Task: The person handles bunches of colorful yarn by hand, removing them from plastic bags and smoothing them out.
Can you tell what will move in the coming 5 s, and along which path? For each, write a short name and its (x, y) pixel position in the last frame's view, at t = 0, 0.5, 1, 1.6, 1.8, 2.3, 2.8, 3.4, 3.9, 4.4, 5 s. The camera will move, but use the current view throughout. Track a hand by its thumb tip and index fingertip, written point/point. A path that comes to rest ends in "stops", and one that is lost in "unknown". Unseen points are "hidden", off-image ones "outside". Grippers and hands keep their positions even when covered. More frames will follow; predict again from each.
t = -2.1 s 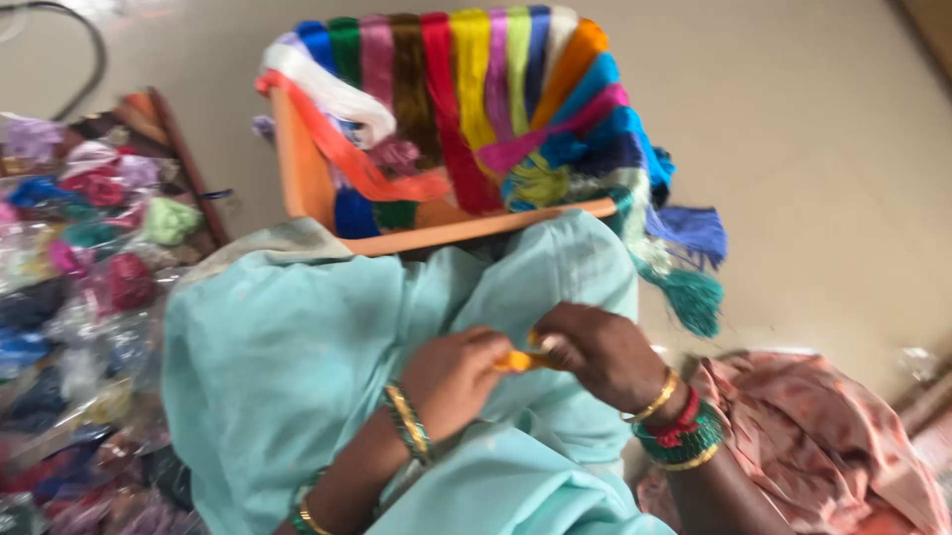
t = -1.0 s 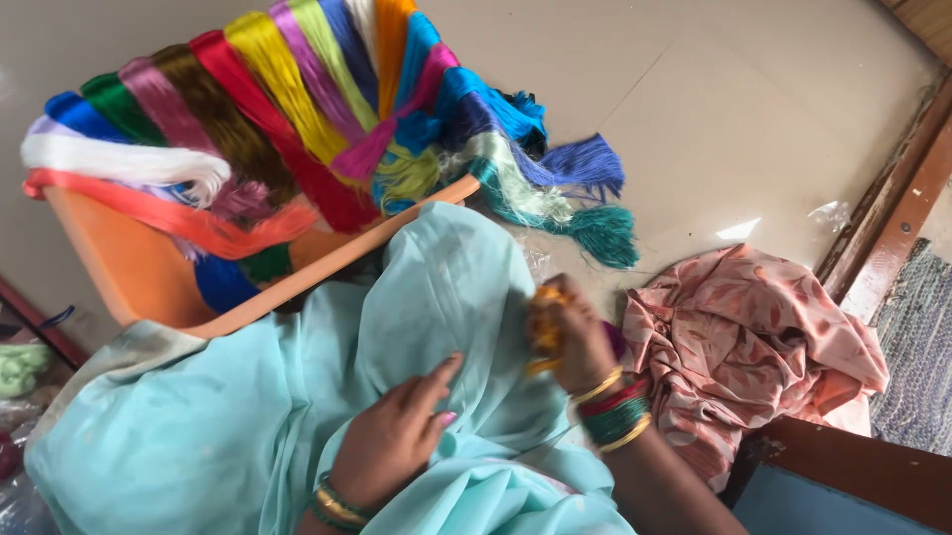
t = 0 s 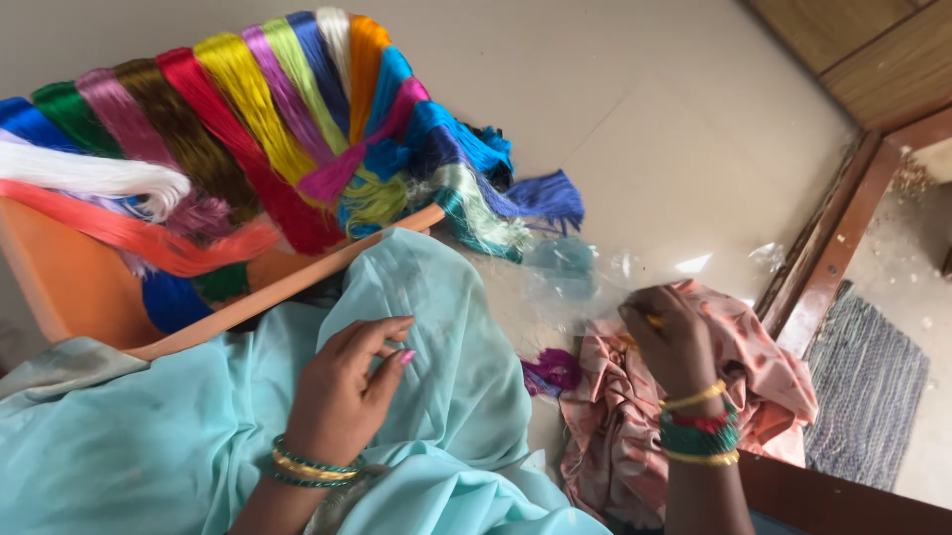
golden yellow yarn bunch: (643, 327) (565, 366) (558, 360) (548, 378) (542, 380) (464, 366) (426, 453) (330, 372) (364, 404) (344, 431) (319, 464)
small clear plastic bag: (558, 290) (475, 329) (416, 348) (429, 364) (417, 358) (428, 389) (373, 398) (338, 410) (359, 415) (419, 365) (330, 450)
small clear plastic bag: (595, 278) (536, 286) (548, 272) (514, 339) (506, 338) hidden hidden hidden hidden hidden hidden
left hand: (407, 355)/(408, 318) (428, 361)/(431, 350) (352, 349)/(354, 357) (375, 346)/(368, 345) (361, 349)/(356, 354) (417, 424)/(413, 399) (365, 409)/(366, 382) (371, 401)/(365, 366) (373, 416)/(374, 380) (384, 425)/(403, 397) (328, 396)/(337, 355)
right hand: (625, 311)/(629, 305) (569, 330)/(564, 324) (564, 309)/(562, 308) (546, 327)/(532, 329) (544, 330)/(530, 336) (457, 393)/(441, 386) (408, 438)/(387, 428) (349, 443)/(317, 391) (383, 421)/(347, 417) (438, 425)/(441, 416) (392, 443)/(359, 439)

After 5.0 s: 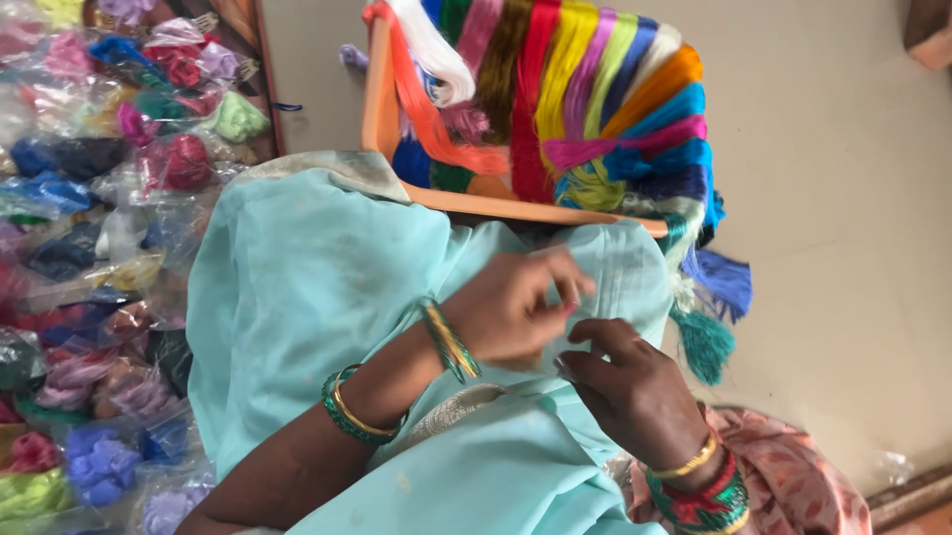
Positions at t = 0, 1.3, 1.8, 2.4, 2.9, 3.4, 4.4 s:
golden yellow yarn bunch: (521, 358) (502, 354) (455, 370) hidden hidden hidden hidden
small clear plastic bag: (535, 354) (502, 343) (465, 363) hidden hidden hidden hidden
coral orange yarn skein: (419, 116) (419, 116) (419, 116) (419, 116) (419, 116) (408, 131) (543, 249)
left hand: (566, 315)/(582, 291) (472, 343)/(459, 328) (432, 353)/(439, 337) unknown
right hand: (579, 382)/(564, 361) (549, 354)/(530, 347) (503, 356)/(508, 352) (558, 310)/(568, 281) (561, 313)/(567, 286) (562, 328)/(567, 307) (512, 278)/(563, 194)

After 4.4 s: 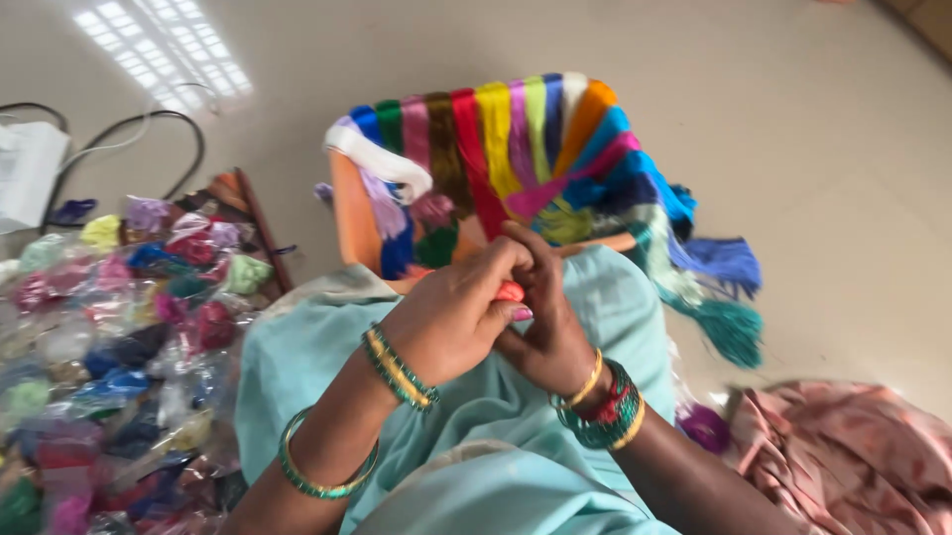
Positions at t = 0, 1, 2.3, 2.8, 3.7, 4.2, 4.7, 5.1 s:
coral orange yarn skein: (510, 293) (556, 358) (529, 362) (544, 354) (549, 366) (550, 374) (546, 382) (556, 380)
left hand: (514, 306)/(518, 266) (490, 372)/(488, 369) (504, 371)/(521, 355) (521, 368)/(520, 325) (535, 364)/(538, 353) (532, 365)/(539, 365) (534, 375)/(539, 376) (529, 372)/(526, 376)
right hand: (494, 325)/(508, 244) (540, 377)/(524, 348) (539, 368)/(525, 348) (542, 367)/(541, 342) (561, 365)/(553, 349) (569, 377)/(561, 361) (558, 376)/(554, 366) (550, 380)/(532, 354)

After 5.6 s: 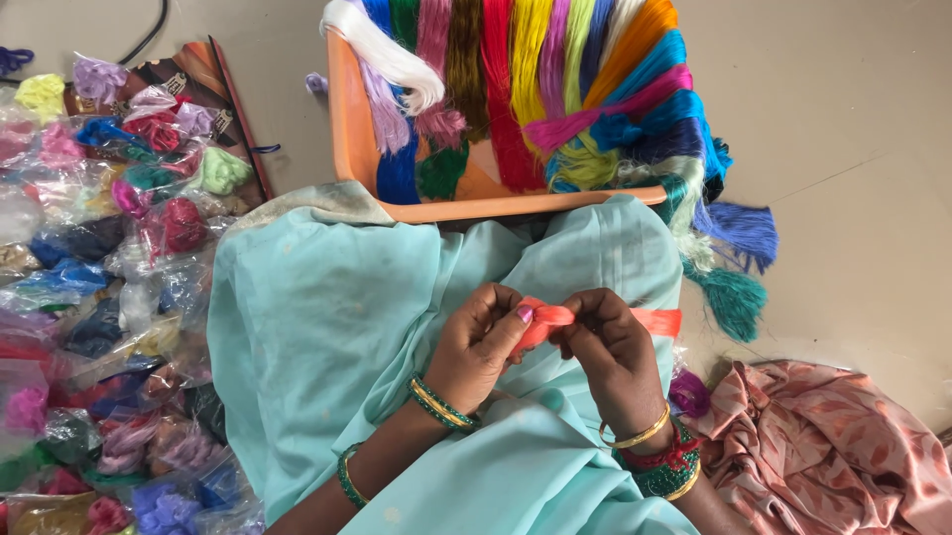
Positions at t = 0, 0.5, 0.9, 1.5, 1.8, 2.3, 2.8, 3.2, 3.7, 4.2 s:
coral orange yarn skein: (550, 318) (566, 317) (569, 334) (562, 344) (567, 346) (606, 384) (594, 349) (529, 305) (564, 303) (586, 271)
left hand: (523, 310)/(527, 315) (526, 318)/(525, 318) (526, 317)/(525, 321) (520, 314)/(523, 317) (507, 304)/(510, 305) (494, 290)/(494, 291) (482, 275)/(469, 234) (501, 318)/(512, 256) (480, 317)/(480, 295) (481, 316)/(490, 294)
right hand: (572, 328)/(567, 314) (578, 328)/(571, 313) (565, 375)/(555, 336) (625, 420)/(599, 407) (668, 444)/(643, 436) (658, 467)/(651, 460) (707, 373)/(704, 335) (537, 331)/(521, 286) (685, 324)/(662, 296) (661, 322)/(687, 228)

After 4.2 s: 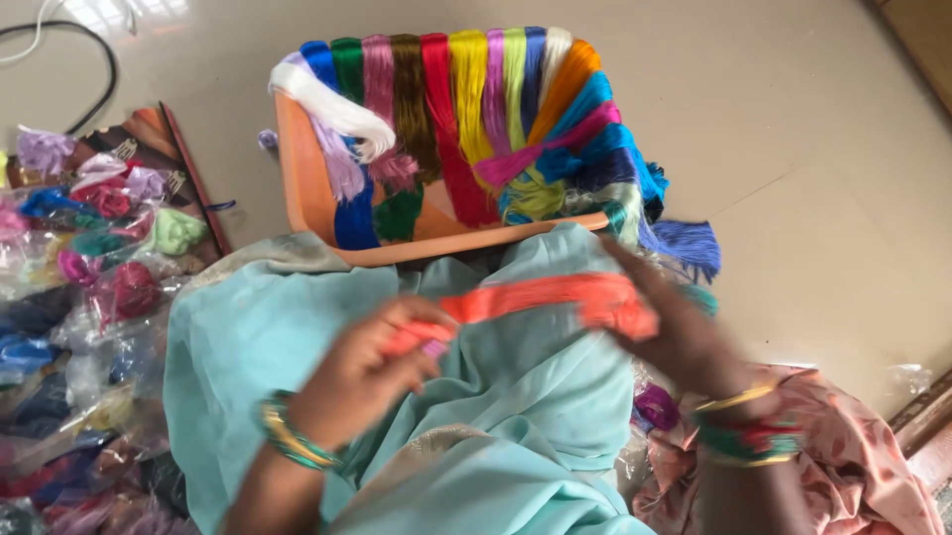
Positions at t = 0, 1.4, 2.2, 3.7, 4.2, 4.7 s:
coral orange yarn skein: (528, 296) (406, 307) (477, 333) (414, 314) (497, 332) (502, 335)
left hand: (430, 350)/(438, 327) (227, 341)/(247, 320) (342, 392)/(367, 369) (200, 333)/(212, 330) (386, 330)/(467, 337) (439, 350)/(459, 355)
right hand: (605, 337)/(616, 247) (619, 295)/(599, 283) (624, 322)/(676, 231) (700, 316)/(679, 293) (469, 426)/(425, 307) (478, 377)/(460, 380)

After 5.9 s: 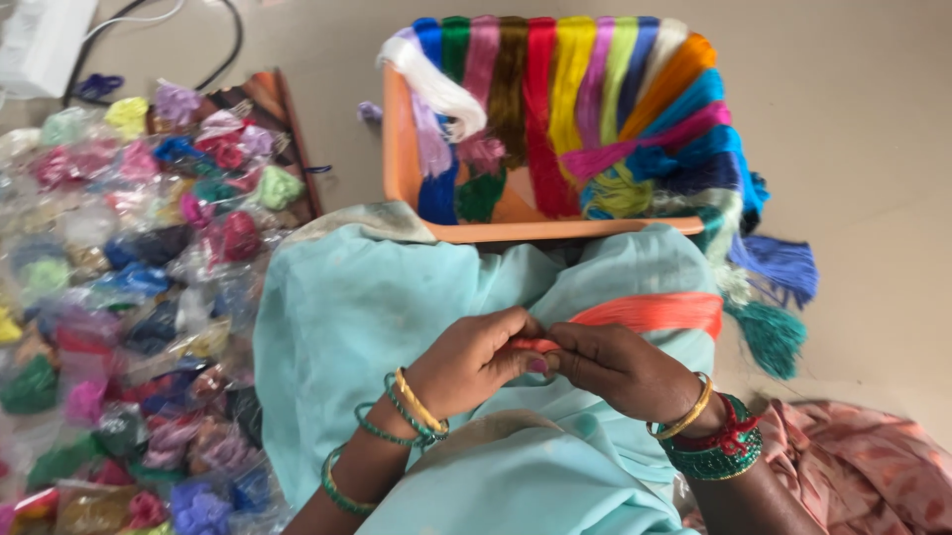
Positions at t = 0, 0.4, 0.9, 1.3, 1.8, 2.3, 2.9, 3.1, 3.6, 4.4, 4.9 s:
coral orange yarn skein: (602, 318) (571, 317) (629, 309) (543, 316) (635, 325) (534, 295) (517, 309) (529, 306) (628, 320) (618, 320) (527, 312)
left hand: (545, 369)/(541, 336) (434, 315)/(428, 305) (524, 372)/(524, 352) (358, 309)/(363, 285) (507, 362)/(521, 326) (315, 278)/(316, 268) (369, 311)/(376, 297) (307, 292)/(310, 290) (516, 354)/(507, 331) (499, 341)/(491, 316) (356, 299)/(345, 284)
right hand: (552, 363)/(539, 367) (744, 347)/(713, 329) (579, 390)/(588, 286) (774, 354)/(748, 330) (556, 388)/(534, 290) (785, 328)/(772, 286) (682, 334)/(644, 302) (788, 330)/(768, 293) (563, 385)/(531, 304) (543, 381)/(518, 308) (787, 346)/(792, 289)

